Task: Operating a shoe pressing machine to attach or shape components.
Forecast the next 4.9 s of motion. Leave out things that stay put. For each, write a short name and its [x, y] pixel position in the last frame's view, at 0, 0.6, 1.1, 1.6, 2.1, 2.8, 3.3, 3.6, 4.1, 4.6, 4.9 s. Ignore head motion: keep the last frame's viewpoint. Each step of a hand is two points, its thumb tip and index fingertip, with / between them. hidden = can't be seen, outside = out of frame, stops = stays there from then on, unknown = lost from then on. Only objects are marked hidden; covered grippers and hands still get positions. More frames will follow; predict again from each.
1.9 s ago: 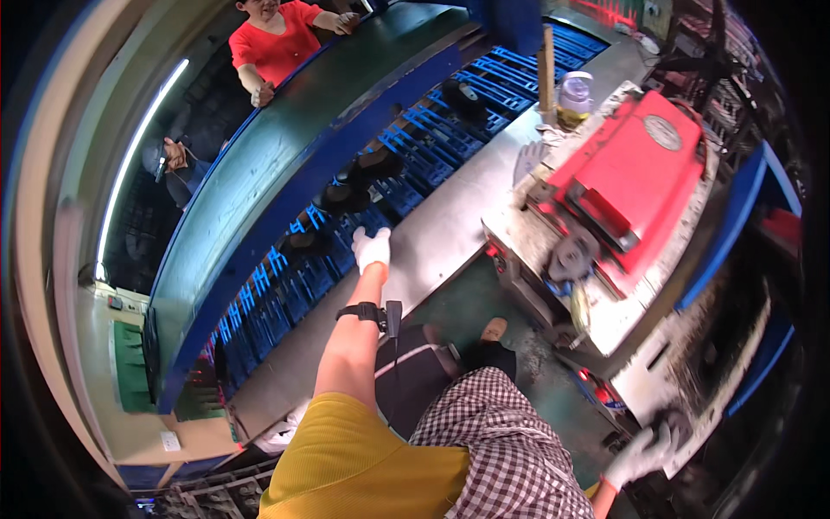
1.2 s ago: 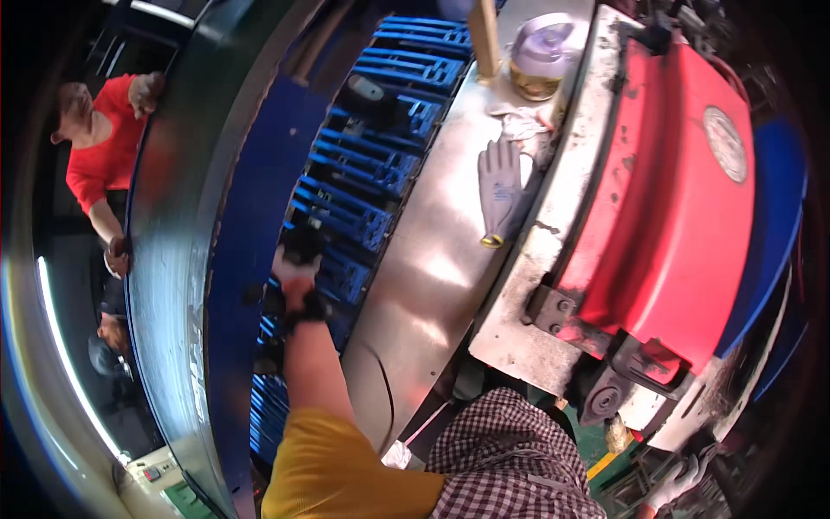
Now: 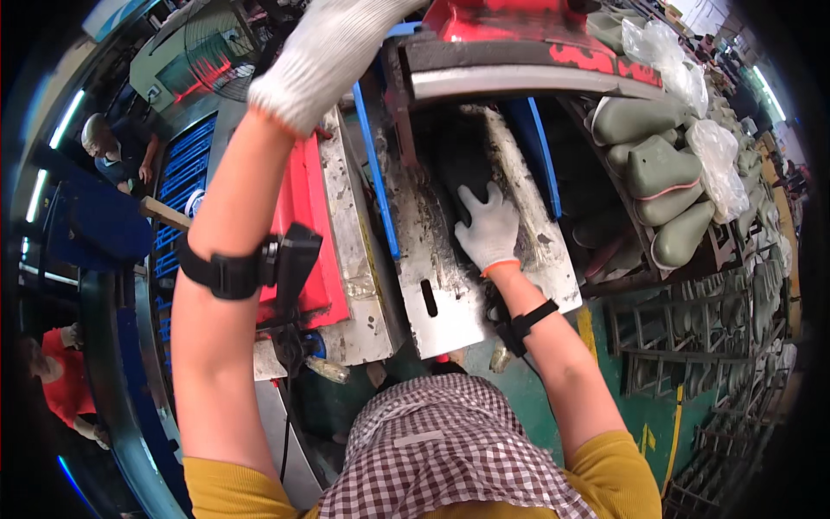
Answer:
red press lid with white round label: [525, 39] [541, 149] [465, 175] [467, 181] [467, 176] [470, 175] [468, 169] [465, 177] [468, 173] [461, 182] [461, 182]
press latch with tape-wrapped lever: [322, 365] [322, 365] [322, 365] [322, 365] [322, 365] [322, 365] [322, 365] [322, 365] [322, 365] [309, 364] [302, 363]
second press latch with tape-wrapped lever: [502, 340] [502, 340] [514, 332] [521, 312] stops
black shoe on last: [467, 175] [502, 235] hidden hidden hidden hidden hidden hidden hidden hidden hidden
left hand: outside [526, 135]/[526, 76] [481, 283]/[493, 268] [480, 290]/[494, 279] [483, 289]/[496, 279] [486, 292]/[501, 278] [484, 289]/[497, 276] [485, 290]/[499, 275] [483, 289]/[498, 277] [326, 319]/[318, 309] [301, 325]/[284, 319]
right hand: [466, 225]/[465, 189] [555, 293]/[563, 285] [517, 342]/[499, 334] [570, 302]/[565, 298] [570, 303]/[567, 294] [567, 301]/[565, 294] [564, 294]/[562, 286] [566, 301]/[564, 292] [565, 303]/[559, 299] [478, 356]/[470, 353] [319, 371]/[329, 367]

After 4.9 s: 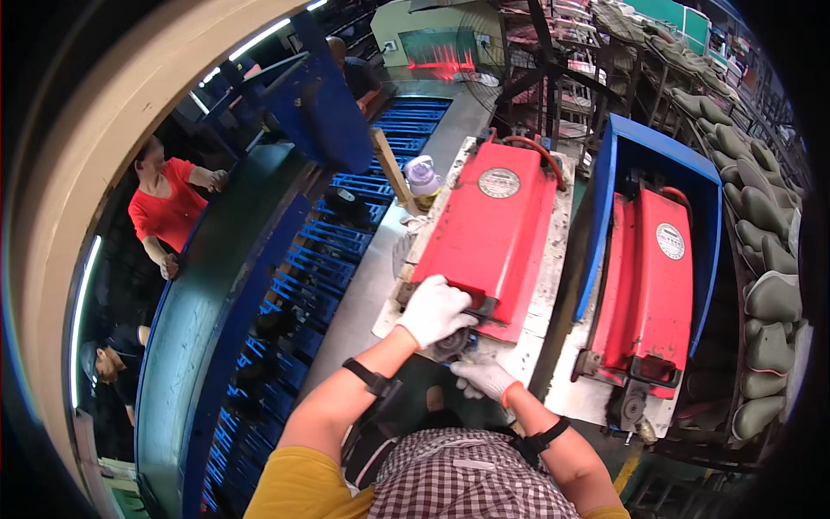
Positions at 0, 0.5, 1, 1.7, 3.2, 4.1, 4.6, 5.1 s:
red press lid with grey round label: [489, 234] [488, 231] [519, 198] [501, 150] stops
press latch with tape-wrapped lever: [454, 353] [425, 360] [420, 334] stops
black shoe on last: hidden hidden [469, 261] [356, 278] [319, 238] stops
black shoe on last: hidden hidden hidden hidden hidden [298, 317] [289, 319] [383, 277]
left hand: [473, 323]/[461, 309] [483, 322]/[469, 312] [483, 168]/[487, 131] [348, 287]/[362, 285] [478, 377]/[477, 374] [289, 312]/[293, 312] [275, 315]/[284, 312] [361, 316]/[383, 300]
right hand: [453, 368]/[457, 370] [431, 345]/[411, 356] [464, 277]/[494, 256] [401, 323]/[417, 289] [471, 243]/[469, 231] [450, 312]/[451, 301] [447, 316]/[449, 309] [378, 308]/[406, 276]

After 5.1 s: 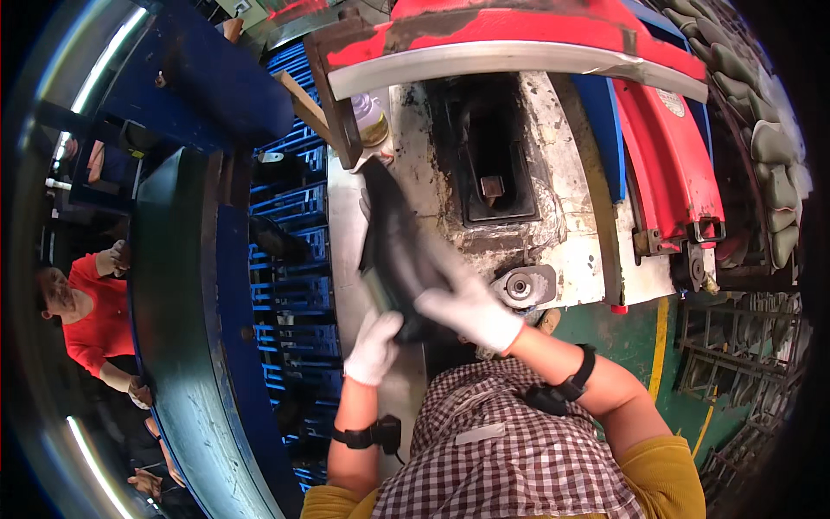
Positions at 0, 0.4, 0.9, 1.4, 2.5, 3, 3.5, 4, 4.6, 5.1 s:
red press lid with grey round label: [512, 39] [512, 39] [557, 66] [486, 134] stops
red press lid with white round label: [670, 156] [670, 156] [670, 156] [670, 156] [670, 156] [688, 134] [756, 110] [690, 50] hidden hidden
press latch with tape-wrapped lever: [521, 291] [521, 291] [521, 291] [510, 307] [524, 291] stops
second press latch with tape-wrapped lever: [699, 272] [699, 272] [699, 272] [699, 272] [685, 276] stops
black shoe on last: hidden hidden hidden hidden hidden hidden [659, 204] [453, 247] [271, 285] [276, 272]
black shoe on last: [396, 253] [490, 126] [498, 169] hidden hidden hidden hidden hidden hidden hidden
left hand: [398, 318]/[401, 278] [389, 87]/[275, 3] outside [546, 248]/[529, 237] [675, 261]/[688, 233] [729, 234]/[739, 214] [771, 137]/[754, 71] [441, 303]/[439, 268] [273, 277]/[255, 294] [285, 382]/[283, 399]
right hand: [422, 300]/[426, 236] [476, 163]/[487, 126] [550, 209]/[551, 196] [511, 327]/[484, 319] [696, 281]/[690, 286] [670, 271]/[674, 251] [679, 181]/[682, 166] [562, 317]/[522, 250] [555, 301]/[538, 281] [566, 294]/[550, 276]

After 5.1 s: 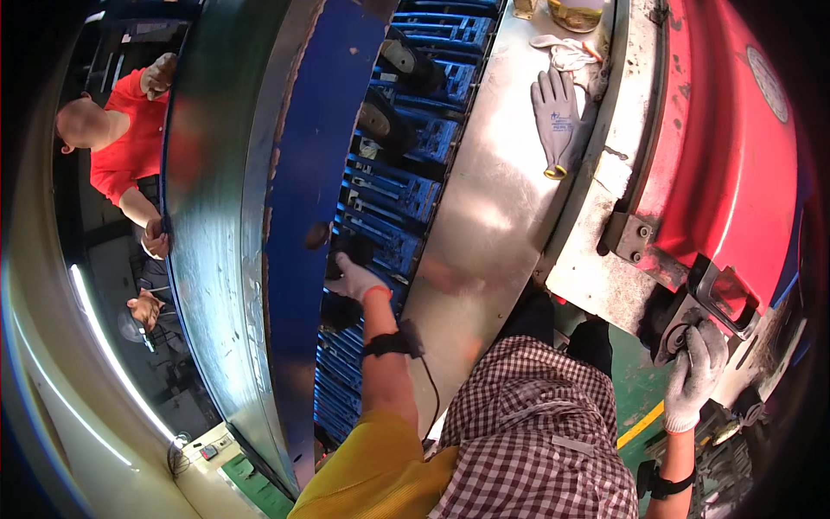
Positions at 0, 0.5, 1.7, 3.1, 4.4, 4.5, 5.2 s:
press latch with tape-wrapped lever: [674, 337] [674, 337] [674, 337] [674, 337] [680, 352] [680, 355] [691, 417]
second press latch with tape-wrapped lever: [739, 418] [739, 418] [739, 418] [737, 400] [750, 423] stops
black shoe on last: [350, 253] [356, 276] hidden hidden hidden hidden hidden
left hand: [338, 251]/[327, 266] [342, 285]/[349, 273] unknown

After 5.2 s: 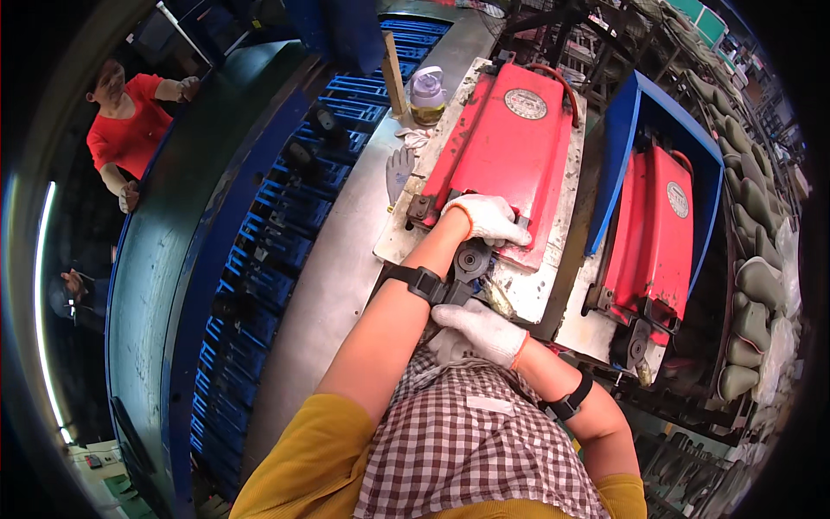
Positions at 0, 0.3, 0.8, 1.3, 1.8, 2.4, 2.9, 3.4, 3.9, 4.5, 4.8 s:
press latch with tape-wrapped lever: [480, 275] [480, 275] [480, 275] [478, 277] [478, 279] [476, 278] [476, 275] [483, 289] [463, 296] [460, 288] [461, 287]
left hand: [530, 243]/[503, 243] [531, 245]/[500, 241] [529, 244]/[500, 236] [519, 250]/[496, 237] [523, 253]/[496, 239] [519, 256]/[491, 239] [523, 258]/[490, 240] [521, 254]/[494, 238] [528, 252]/[497, 240] stops
right hand: [434, 311]/[426, 333] [441, 302]/[433, 297] [442, 323]/[440, 323] [474, 292]/[476, 293] [474, 293]/[477, 296] [468, 290]/[466, 288] [467, 290]/[465, 290] [474, 286]/[473, 297] [460, 284]/[456, 297] [456, 274]/[436, 282] [455, 268]/[440, 275]

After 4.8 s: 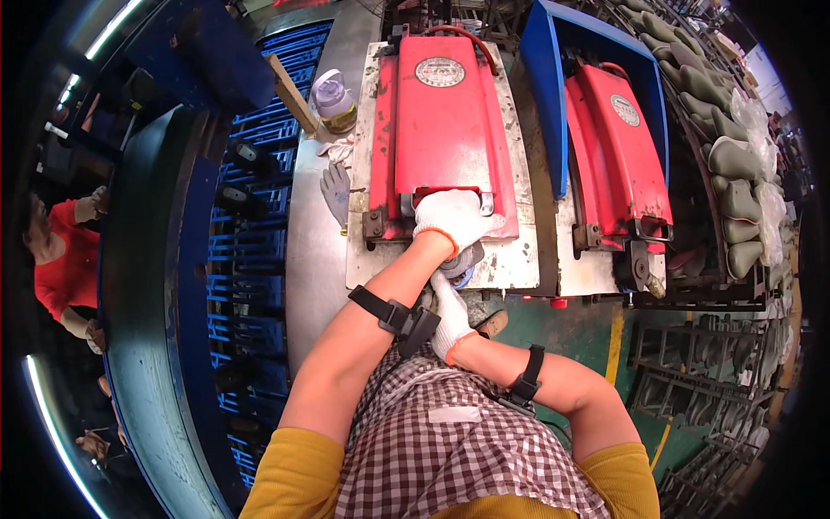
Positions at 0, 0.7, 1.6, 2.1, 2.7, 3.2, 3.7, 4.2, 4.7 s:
red press lid with grey round label: [444, 132] [504, 61] [463, 43] [463, 43] [463, 43] [463, 43] [463, 43] [481, 51] [452, 119]
press latch with tape-wrapped lever: [447, 283] [432, 292] stops
black shoe on last: hidden [433, 164] [267, 248] [235, 238] [241, 239] hidden hidden hidden hidden
black shoe on last: hidden hidden hidden hidden [257, 368] [286, 285] [442, 127] [443, 131] hidden
left hand: [504, 221]/[465, 218] [496, 33]/outside [271, 242]/[270, 242] [244, 247]/[231, 268] [232, 366]/[242, 360] [280, 322]/[298, 297] [323, 105]/[227, 64] outside [492, 193]/[472, 180]
right hand: [434, 267]/[421, 280] [423, 174]/[458, 141] [434, 253]/[431, 230] [438, 254]/[432, 238] [438, 249]/[431, 235] [357, 300]/[353, 247] [429, 153]/[441, 120] [419, 164]/[438, 134] [458, 308]/[449, 306]

